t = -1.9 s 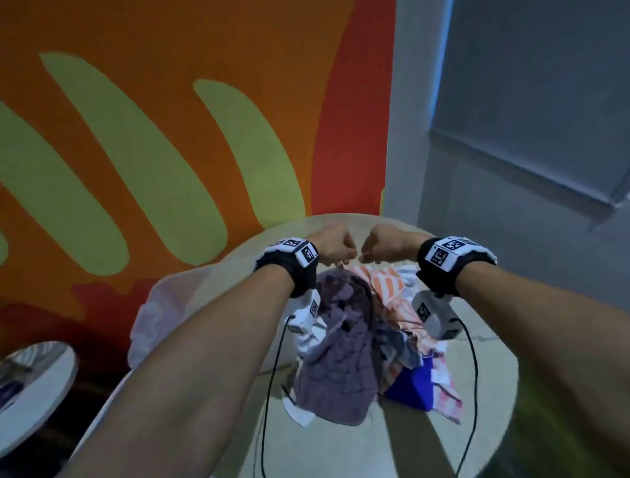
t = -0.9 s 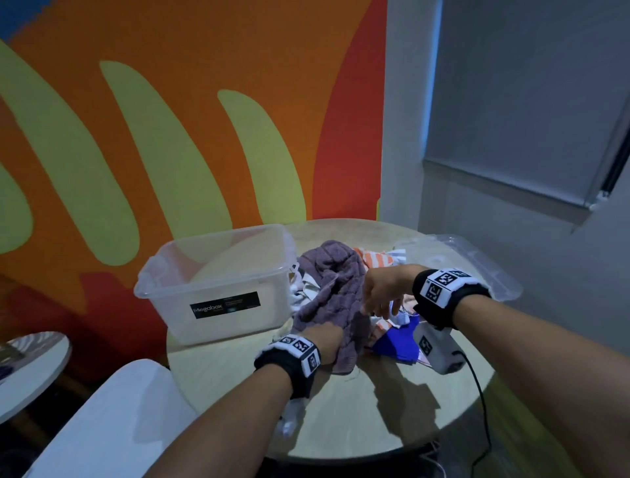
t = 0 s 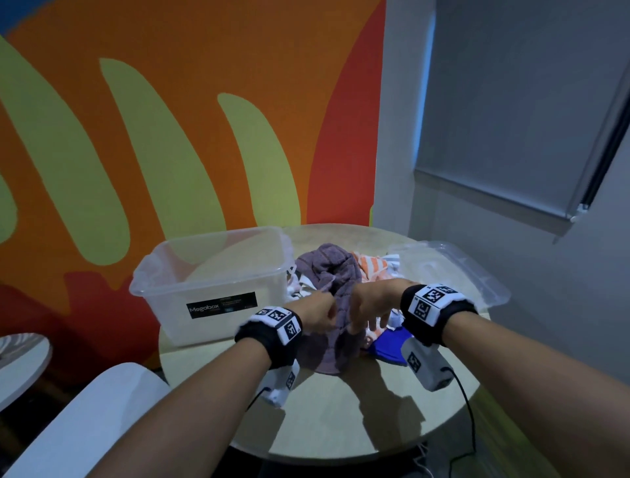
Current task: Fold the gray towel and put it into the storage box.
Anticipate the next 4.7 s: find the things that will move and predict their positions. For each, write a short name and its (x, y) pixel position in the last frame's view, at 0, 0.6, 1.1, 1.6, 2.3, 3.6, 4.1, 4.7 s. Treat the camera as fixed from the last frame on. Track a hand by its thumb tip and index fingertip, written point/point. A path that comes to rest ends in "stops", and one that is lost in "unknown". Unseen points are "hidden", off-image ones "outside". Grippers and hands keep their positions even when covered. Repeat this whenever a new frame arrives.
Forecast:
gray-purple towel: (333, 296) (335, 275) (356, 204) (334, 188) (338, 230) (327, 161) (339, 183) (355, 154)
left hand: (329, 320)/(322, 319) (337, 296)/(335, 294) (335, 159)/(336, 164) (287, 124)/(280, 133) (349, 143)/(352, 174) (312, 102)/(306, 97) (312, 131)/(317, 115) (312, 66)/(314, 60)
right hand: (352, 330)/(359, 327) (340, 317)/(348, 314) (403, 184)/(394, 185) (401, 156)/(416, 159) (361, 183)/(338, 171) (385, 113)/(407, 122) (386, 140)/(395, 140) (387, 82)/(390, 87)

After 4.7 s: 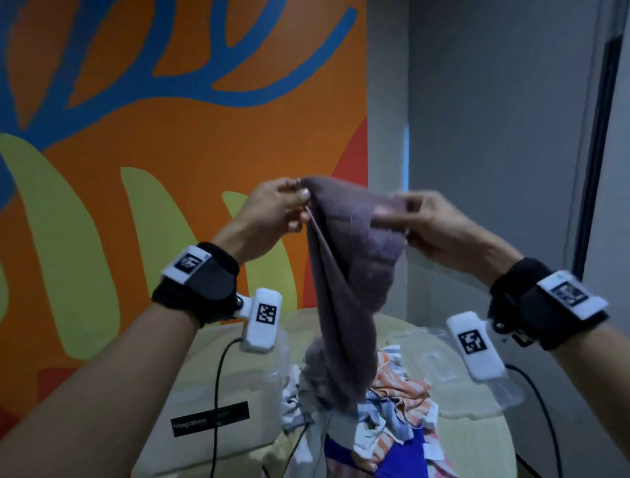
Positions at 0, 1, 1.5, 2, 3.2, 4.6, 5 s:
gray-purple towel: (349, 281) (359, 330) (363, 312) (381, 296) (393, 376) (380, 323) (380, 341)
left hand: (308, 197)/(310, 193) (351, 308)/(353, 301) (336, 333)/(342, 337) (342, 332)/(340, 334) (353, 299)/(353, 299) (308, 331)/(301, 320) (322, 356)/(317, 350)
right hand: (373, 215)/(376, 216) (363, 255)/(363, 250) (385, 235)/(385, 227) (426, 210)/(427, 204) (419, 275)/(418, 269) (438, 270)/(443, 274) (458, 264)/(471, 273)

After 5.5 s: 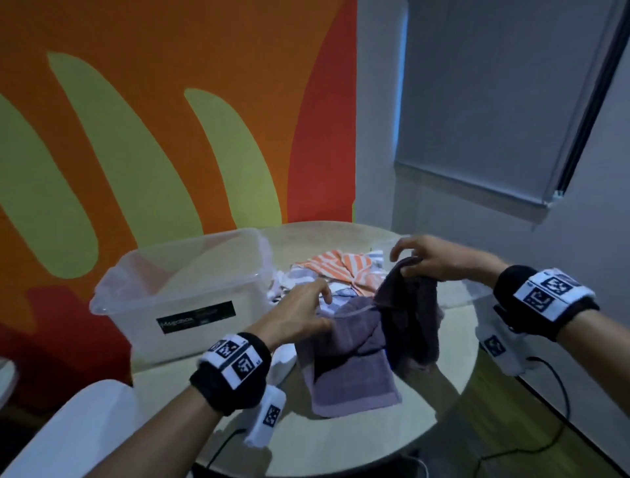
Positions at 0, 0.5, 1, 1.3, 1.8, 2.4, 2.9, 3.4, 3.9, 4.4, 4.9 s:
gray-purple towel: (369, 340) (383, 337) (382, 336) (385, 328) (378, 328) (323, 298) (330, 287) (354, 283) (373, 268) (367, 315) (351, 336)
left hand: (330, 323)/(328, 302) (366, 349)/(365, 356) (364, 369)/(367, 372) (367, 335)/(378, 337) (343, 298)/(356, 296) (278, 203)/(280, 198) (344, 158)/(347, 160) (307, 184)/(320, 177) (303, 164)/(319, 173) (323, 267)/(334, 264) (327, 307)/(320, 306)
right hand: (405, 270)/(394, 262) (410, 373)/(400, 376) (391, 384)/(389, 385) (371, 347)/(377, 350) (376, 290)/(378, 296) (399, 197)/(397, 199) (343, 239)/(354, 243) (353, 227)/(344, 224) (375, 180)/(360, 186) (367, 261)/(362, 257) (367, 292)/(369, 290)

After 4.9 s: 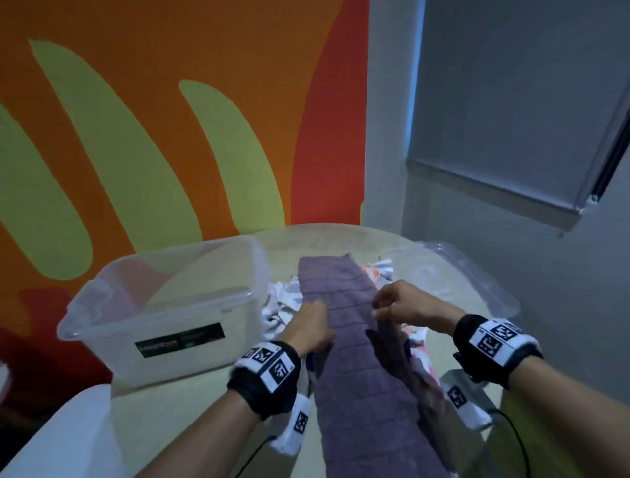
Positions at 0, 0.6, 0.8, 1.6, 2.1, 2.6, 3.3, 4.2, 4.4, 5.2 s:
gray-purple towel: (356, 365) (355, 389) (349, 392) (350, 388) (350, 382) (346, 363) (352, 401) (349, 388) (349, 385) (347, 391)
left hand: (329, 330)/(322, 329) (316, 346)/(305, 336) (320, 378)/(321, 370) outside outside (342, 385)/(335, 382) outside outside (333, 476)/(332, 474) (323, 477)/outside
right hand: (375, 314)/(378, 310) (367, 381)/(369, 374) (366, 387)/(368, 388) outside outside/(384, 477) (368, 399)/(367, 377) outside (383, 474)/outside (376, 469)/(379, 464) outside

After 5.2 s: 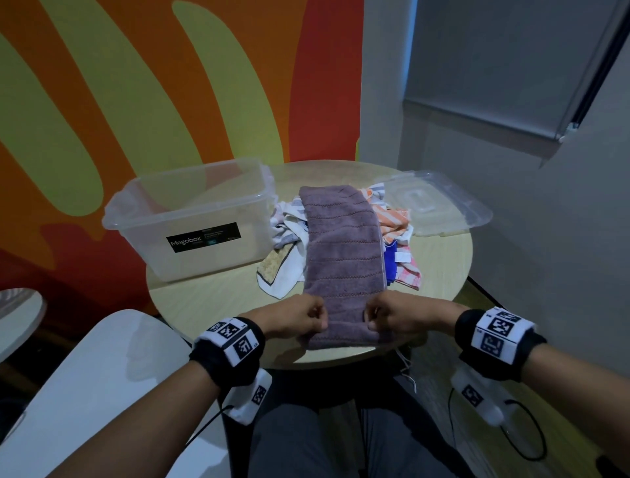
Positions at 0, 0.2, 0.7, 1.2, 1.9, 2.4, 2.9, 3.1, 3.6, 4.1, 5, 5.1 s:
gray-purple towel: (344, 266) (342, 269) (342, 269) (343, 264) (341, 264) (341, 258) (340, 251) (341, 252) (340, 248) (338, 241) (345, 251) (346, 261)
left hand: (325, 323)/(322, 326) (330, 328)/(320, 332) (328, 328)/(304, 339) (339, 335)/(339, 327) (339, 322)/(331, 318) (338, 322)/(330, 320) (332, 321)/(327, 307) (329, 299)/(326, 299) (337, 300)/(320, 300) (335, 284)/(329, 285) (340, 302)/(340, 299) (338, 313)/(343, 311)
right hand: (370, 326)/(372, 326) (360, 327)/(370, 325) (358, 324)/(379, 330) (363, 324)/(377, 325) (359, 319)/(358, 321) (350, 313)/(356, 313) (355, 313)/(368, 312) (354, 302)/(358, 298) (350, 301)/(356, 298) (350, 298)/(345, 290) (367, 290)/(378, 299) (364, 301)/(373, 311)

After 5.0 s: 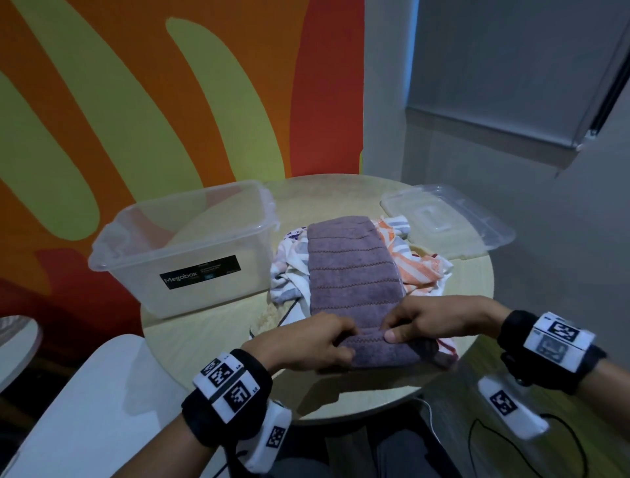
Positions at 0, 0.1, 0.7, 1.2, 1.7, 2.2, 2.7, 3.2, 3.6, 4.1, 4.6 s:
gray-purple towel: (356, 291) (357, 300) (358, 299) (355, 286) (357, 278) (348, 267) (352, 261) (362, 216) (360, 283) (360, 299) (359, 287)
left hand: (353, 351)/(352, 346) (351, 362)/(355, 357) (362, 355)/(347, 338) (350, 340)/(351, 336) (359, 310)/(349, 299) (348, 292)/(340, 299) (347, 310)/(349, 283) (341, 223)/(349, 209) (347, 333)/(352, 315) (351, 330)/(347, 328) (352, 324)/(344, 318)
right hand: (382, 336)/(396, 348) (379, 347)/(389, 358) (380, 339)/(390, 349) (373, 333)/(383, 324) (377, 308)/(375, 307) (365, 324)/(362, 294) (373, 284)/(371, 286) (373, 231)/(371, 213) (397, 339)/(390, 308) (383, 334)/(376, 324) (372, 303)/(381, 308)

